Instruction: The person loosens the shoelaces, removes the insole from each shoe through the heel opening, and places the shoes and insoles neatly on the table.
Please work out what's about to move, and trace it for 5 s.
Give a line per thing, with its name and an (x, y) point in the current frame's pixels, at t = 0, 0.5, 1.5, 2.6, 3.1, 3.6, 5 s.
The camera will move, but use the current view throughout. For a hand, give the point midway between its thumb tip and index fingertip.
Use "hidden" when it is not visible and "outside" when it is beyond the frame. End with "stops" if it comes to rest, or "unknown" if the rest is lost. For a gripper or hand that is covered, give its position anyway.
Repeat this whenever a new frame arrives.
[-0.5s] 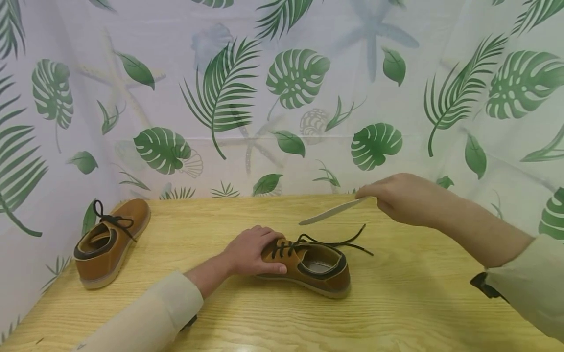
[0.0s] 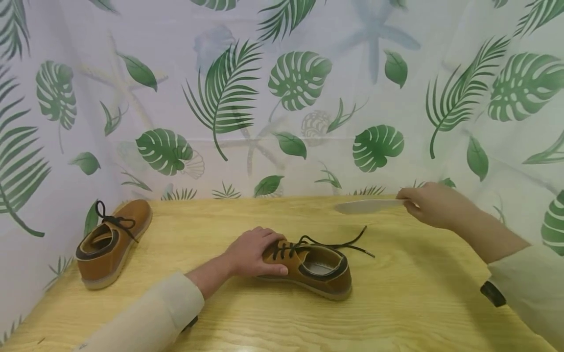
brown leather shoe with black laces: (300, 267) (300, 268) (299, 266) (290, 265) (276, 264) (260, 258) (230, 242)
tan insole: (377, 205) (434, 217) (447, 225) stops
left hand: (295, 247) (298, 250) (296, 248) (352, 264) (321, 266) (288, 258) (248, 245)
right hand: (400, 201) (437, 226) (438, 231) (437, 226) stops

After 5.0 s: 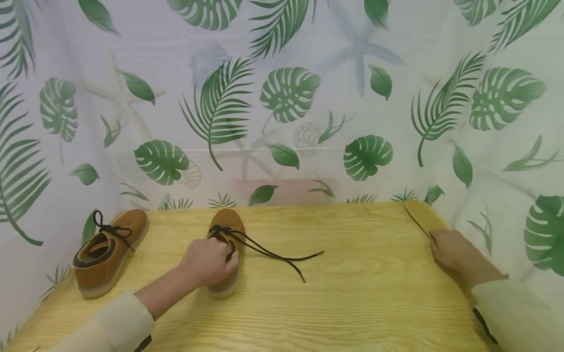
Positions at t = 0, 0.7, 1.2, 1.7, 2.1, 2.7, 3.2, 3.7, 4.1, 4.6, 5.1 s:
brown leather shoe with black laces: (225, 249) (199, 246) (179, 243) (165, 241) (157, 240) stops
brown leather shoe with black laces: (110, 251) (110, 251) (110, 251) (110, 251) (110, 251) (111, 252) (112, 253) (114, 253) (112, 251) (99, 234) (108, 218)
left hand: (241, 252) (215, 248) (194, 244) (183, 242) (167, 227) unknown

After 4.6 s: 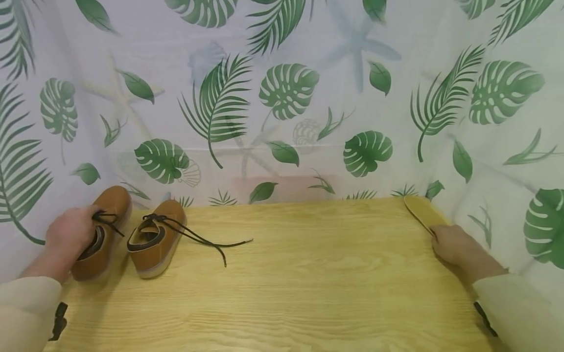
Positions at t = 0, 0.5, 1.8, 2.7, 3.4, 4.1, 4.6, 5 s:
brown leather shoe with black laces: (101, 233) (110, 217) (192, 242) (222, 267) (234, 268) (244, 266) (252, 266) (255, 266)
left hand: (121, 211) (129, 194) (211, 215) (238, 236) (251, 239) (261, 240) (268, 240) (272, 240)
right hand: (428, 229) (429, 230) (428, 230) (402, 221) (399, 221) (390, 218) (383, 218) (375, 218)

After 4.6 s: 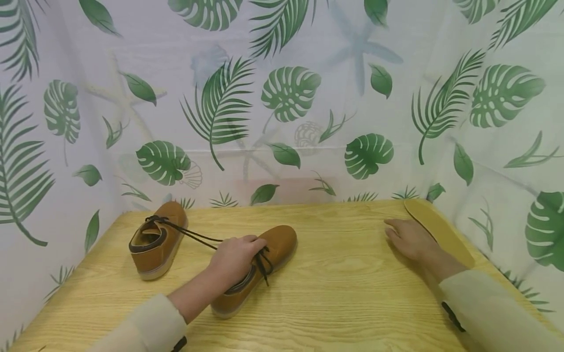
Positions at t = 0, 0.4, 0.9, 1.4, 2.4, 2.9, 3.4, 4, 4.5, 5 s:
brown leather shoe with black laces: (254, 268) (257, 268) (260, 268) (268, 268) (281, 271) (299, 279) (300, 279) (300, 280) (308, 277) (314, 276)
left hand: (270, 242) (273, 242) (276, 241) (284, 242) (294, 246) (301, 248) (288, 254) (294, 254) (296, 255) (291, 259)

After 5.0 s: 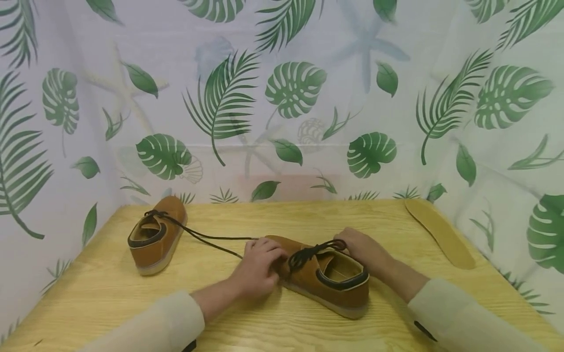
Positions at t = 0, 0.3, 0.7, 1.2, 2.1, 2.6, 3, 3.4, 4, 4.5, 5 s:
left hand: (292, 257) (301, 256) (306, 259) stops

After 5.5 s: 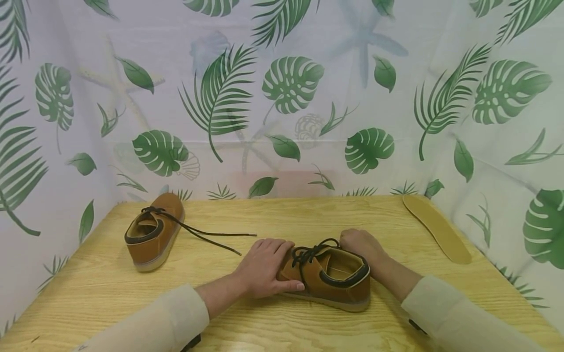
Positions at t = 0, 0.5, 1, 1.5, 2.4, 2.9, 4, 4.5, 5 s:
right hand: (347, 244) (349, 239) (343, 236) (331, 237) (341, 244) (340, 244) (340, 243) (338, 241) (330, 232)

